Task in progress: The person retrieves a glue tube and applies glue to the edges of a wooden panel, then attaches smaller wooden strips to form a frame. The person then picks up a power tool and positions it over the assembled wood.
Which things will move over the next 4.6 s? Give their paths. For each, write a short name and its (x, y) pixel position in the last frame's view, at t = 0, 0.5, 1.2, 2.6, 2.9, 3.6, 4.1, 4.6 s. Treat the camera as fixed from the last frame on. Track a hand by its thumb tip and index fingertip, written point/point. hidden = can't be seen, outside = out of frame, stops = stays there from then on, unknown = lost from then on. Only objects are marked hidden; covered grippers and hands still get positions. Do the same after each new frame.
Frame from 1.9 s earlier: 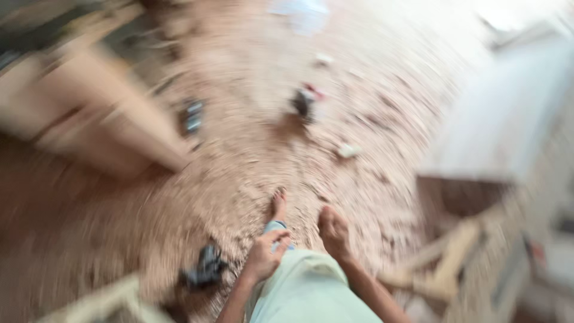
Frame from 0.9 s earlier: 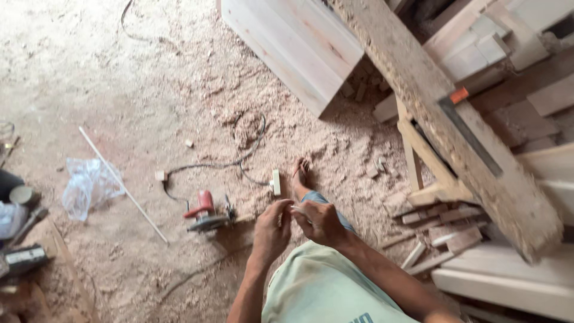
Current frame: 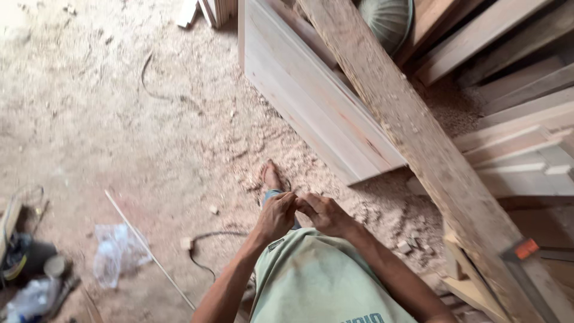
small white glue tube: (307, 198) (285, 84) (298, 46) (245, 24) (238, 19) (223, 7) outside (220, 1)
stack of long wooden panels: (314, 106) (314, 106) (314, 106) (312, 100) (308, 101) stops
left hand: (297, 202)/(293, 206) (251, 61)/(248, 63) (318, 2)/(319, 4) outside outside outside stops
right hand: (300, 206)/(300, 201) (279, 87)/(279, 81) (296, 43)/(299, 46) (242, 26)/(247, 22) (236, 21)/(240, 17) (223, 9)/(225, 5) (219, 4)/outside (221, 6)/outside

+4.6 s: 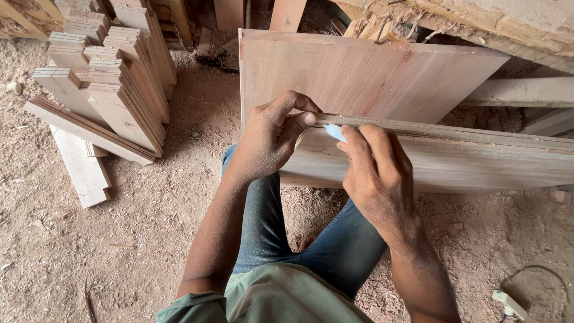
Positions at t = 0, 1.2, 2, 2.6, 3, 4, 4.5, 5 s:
small white glue tube: (335, 132) (415, 144) (442, 152) (453, 170) (471, 172) (486, 160) (419, 150) (403, 143)
stack of long wooden panels: (429, 157) (500, 151) (515, 142) (488, 146) (488, 147) (479, 130) (485, 130) (469, 123)
right hand: (342, 142)/(345, 128) (424, 159)/(429, 145) (449, 160)/(459, 152) (459, 182)/(463, 167) (476, 186)/(481, 166) (472, 164)/(466, 150) (410, 133)/(406, 130) (392, 124)/(397, 122)

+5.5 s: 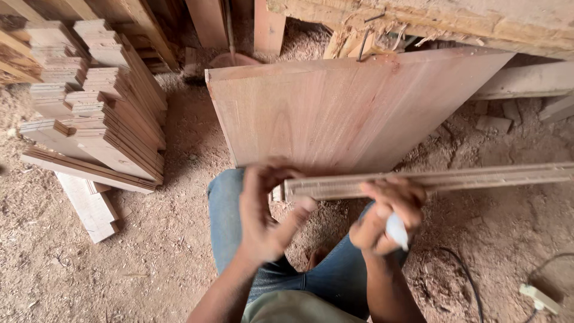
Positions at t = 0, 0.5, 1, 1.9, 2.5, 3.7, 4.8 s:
small white glue tube: (396, 231) (397, 312) (397, 316) (390, 291) (386, 280) (385, 190) (382, 185)
stack of long wooden panels: (422, 181) (398, 193) (406, 199) (392, 204) (430, 203) (449, 171) (541, 175)
left hand: (309, 202)/(285, 169) (336, 260)/(312, 237) (331, 261)/(311, 237) (328, 246)/(307, 222) (327, 230)/(309, 212) (324, 176)/(311, 161) (344, 179)/(334, 145)
right hand: (384, 205)/(384, 195) (397, 306)/(389, 279) (395, 307)/(389, 283) (383, 273)/(382, 256) (378, 257)/(377, 244) (374, 171)/(374, 166) (383, 167)/(388, 163)

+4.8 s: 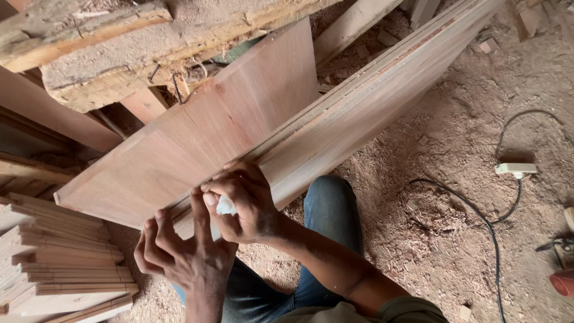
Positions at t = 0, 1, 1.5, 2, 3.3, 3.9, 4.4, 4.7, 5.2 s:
small white glue tube: (224, 205) (196, 17) outside outside outside outside outside (122, 8) (127, 6)
stack of long wooden panels: (350, 112) (304, 164) (290, 182) (311, 170) (300, 165) (296, 166) (292, 177) (300, 177) (307, 152)
left hand: (223, 209)/(191, 190) (215, 221)/(199, 201) (219, 230)/(203, 209) (219, 231)/(204, 209) (214, 235)/(206, 203) (222, 229)/(208, 204) (207, 238)/(195, 207) (209, 239)/(198, 207) (203, 231)/(198, 197)
right hand: (208, 194)/(208, 189) (184, 37)/(192, 32) (137, 9)/outside outside (142, 1)/outside outside outside (120, 19)/outside (198, 189)/(203, 188)

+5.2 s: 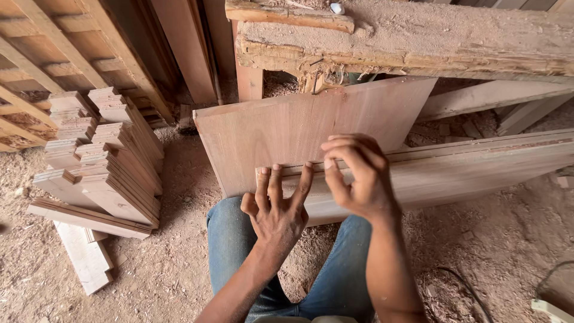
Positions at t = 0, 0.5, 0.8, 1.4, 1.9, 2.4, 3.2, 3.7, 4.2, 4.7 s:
stack of long wooden panels: (417, 175) (437, 164) (428, 157) (391, 167) (366, 176) (324, 189) (324, 185) (328, 191) stops
left hand: (285, 197)/(307, 167) (283, 178)/(300, 154) (275, 176)/(277, 145) (275, 188)/(274, 155) (223, 163)/(240, 145) (269, 148)/(270, 151) (272, 148)/(272, 154) (273, 150)/(274, 160) (274, 154)/(276, 162) (276, 158)/(277, 166)
right hand: (328, 157)/(327, 159) (315, 156)/(321, 149) (313, 143)/(316, 141) (295, 152)/(318, 153) (300, 156)/(320, 155) (287, 146)/(315, 149) (295, 147)/(315, 147) (305, 148)/(316, 153) (308, 149)/(318, 150) (312, 152)/(329, 153)

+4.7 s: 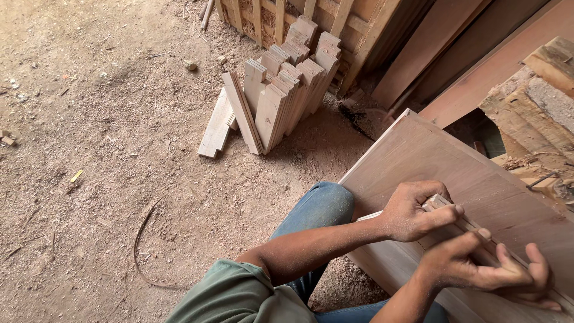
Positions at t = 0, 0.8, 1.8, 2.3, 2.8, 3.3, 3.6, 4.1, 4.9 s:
stack of long wooden panels: (471, 287) (470, 283) (471, 287) (523, 320) outside outside outside outside outside
left hand: (457, 212)/(442, 216) (453, 219)/(438, 221) (440, 241)/(427, 241) (439, 240)/(427, 239) (438, 234)/(425, 235) (423, 204)/(418, 216) (412, 190)/(414, 208) (414, 185)/(422, 210) (408, 181)/(412, 202)
right hand: (482, 236)/(495, 252) (480, 246)/(492, 253) (469, 266)/(480, 277) (469, 265)/(480, 276) (473, 263)/(484, 279) (471, 259)/(477, 254) (471, 255)/(477, 253) (467, 246)/(476, 246) (452, 222)/(461, 222)

